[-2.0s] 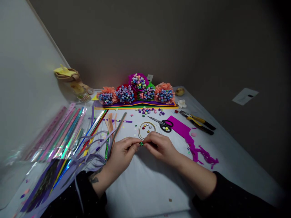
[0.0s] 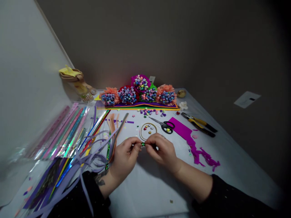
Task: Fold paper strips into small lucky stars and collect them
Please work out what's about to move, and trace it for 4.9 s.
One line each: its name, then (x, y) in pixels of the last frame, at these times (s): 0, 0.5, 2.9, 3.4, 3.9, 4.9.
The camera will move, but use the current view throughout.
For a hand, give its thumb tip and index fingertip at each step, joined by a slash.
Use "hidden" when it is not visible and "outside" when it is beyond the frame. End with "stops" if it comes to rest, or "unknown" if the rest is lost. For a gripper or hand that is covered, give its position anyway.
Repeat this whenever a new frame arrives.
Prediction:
left hand: (139, 144)/(141, 145) (138, 147)/(141, 151) (151, 151)/(155, 149) (144, 143)/(142, 132) (145, 145)/(144, 133) (147, 155)/(146, 155)
right hand: (149, 144)/(146, 147) (148, 148)/(146, 151) (151, 215)/(137, 211) (150, 143)/(148, 144) (151, 142)/(150, 144) (152, 131)/(153, 133)

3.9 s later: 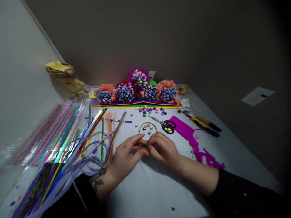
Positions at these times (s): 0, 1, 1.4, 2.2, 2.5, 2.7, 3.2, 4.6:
bundle of lavender and peach paper strips: (92, 160) (92, 160) (92, 160) (48, 174) (59, 170) (74, 161) (75, 150) (114, 182)
left hand: (144, 149)/(143, 136) (146, 158)/(145, 159) unknown
right hand: (151, 145)/(150, 148) (152, 132)/(153, 134) (149, 144)/(150, 146) (149, 145)/(148, 147) (149, 146)/(148, 148) (149, 146)/(148, 148) (148, 146)/(147, 148) outside

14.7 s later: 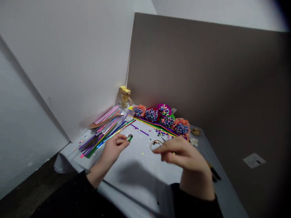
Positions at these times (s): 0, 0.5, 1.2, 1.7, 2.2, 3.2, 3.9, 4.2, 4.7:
green foil paper strip: hidden hidden (161, 140) (167, 140) (160, 143) (152, 147) stops
bunch of green foil paper strips: (130, 138) (161, 137) (150, 150) (144, 134) (127, 125) stops
left hand: (130, 142)/(126, 140) (153, 142)/(153, 141) (151, 150)/(149, 153) (142, 135)/(141, 137) (142, 134)/(142, 132) (149, 148)/(149, 150) (150, 147)/(147, 150) (151, 147)/(147, 149) (150, 146)/(149, 145)
right hand: (163, 163)/(152, 158) (157, 139)/(158, 141) (152, 146)/(153, 148) (164, 140)/(165, 139) (161, 141)/(161, 140) (154, 144)/(154, 144) (155, 146)/(152, 145) (154, 145)/(152, 145) (153, 146)/(153, 148)

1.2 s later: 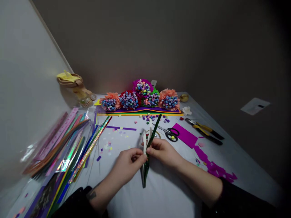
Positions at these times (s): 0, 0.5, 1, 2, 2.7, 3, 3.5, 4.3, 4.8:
green foil paper strip: (153, 134) (161, 133) (153, 141) (145, 153) (144, 153) (143, 152) (143, 152) (138, 159) (142, 150)
bunch of green foil paper strips: (145, 159) (128, 138) (95, 140) stops
left hand: (146, 157)/(145, 160) (125, 142)/(125, 145) (124, 142)/(124, 137) (142, 157)/(144, 158) (143, 156)/(140, 162) (144, 156)/(140, 161) (142, 154)/(141, 152) (143, 159)/(137, 152) (142, 156)/(143, 160)
right hand: (145, 152)/(147, 151) (159, 136)/(159, 131) (154, 140)/(154, 135) (147, 150)/(147, 147) (150, 154)/(145, 155) (148, 152)/(144, 152) (147, 154)/(148, 156) (145, 163)/(144, 161) (145, 157)/(150, 158)

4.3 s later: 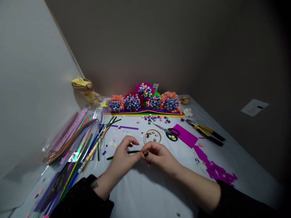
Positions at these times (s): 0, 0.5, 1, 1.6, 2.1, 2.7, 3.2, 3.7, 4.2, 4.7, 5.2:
green foil paper strip: (138, 152) (142, 144) (141, 145) (141, 145) (126, 134) (143, 150) (146, 152) (146, 155) (146, 153) stops
left hand: (143, 152)/(138, 146) (142, 150)/(142, 154) (139, 149)/(141, 153) (139, 148)/(140, 152) (125, 136)/(126, 139) (138, 150)/(139, 153) (142, 151)/(144, 155) (142, 153)/(145, 156) (141, 150)/(143, 154) (138, 149)/(140, 151) (140, 149)/(141, 152)
right hand: (143, 153)/(143, 153) (145, 150)/(150, 152) (140, 153)/(147, 157) (143, 152)/(145, 158) (148, 202)/(140, 199) (142, 152)/(148, 147) (145, 149)/(152, 145) (144, 149)/(149, 148) (145, 150)/(148, 153) (144, 151)/(148, 154) (144, 147)/(147, 152)

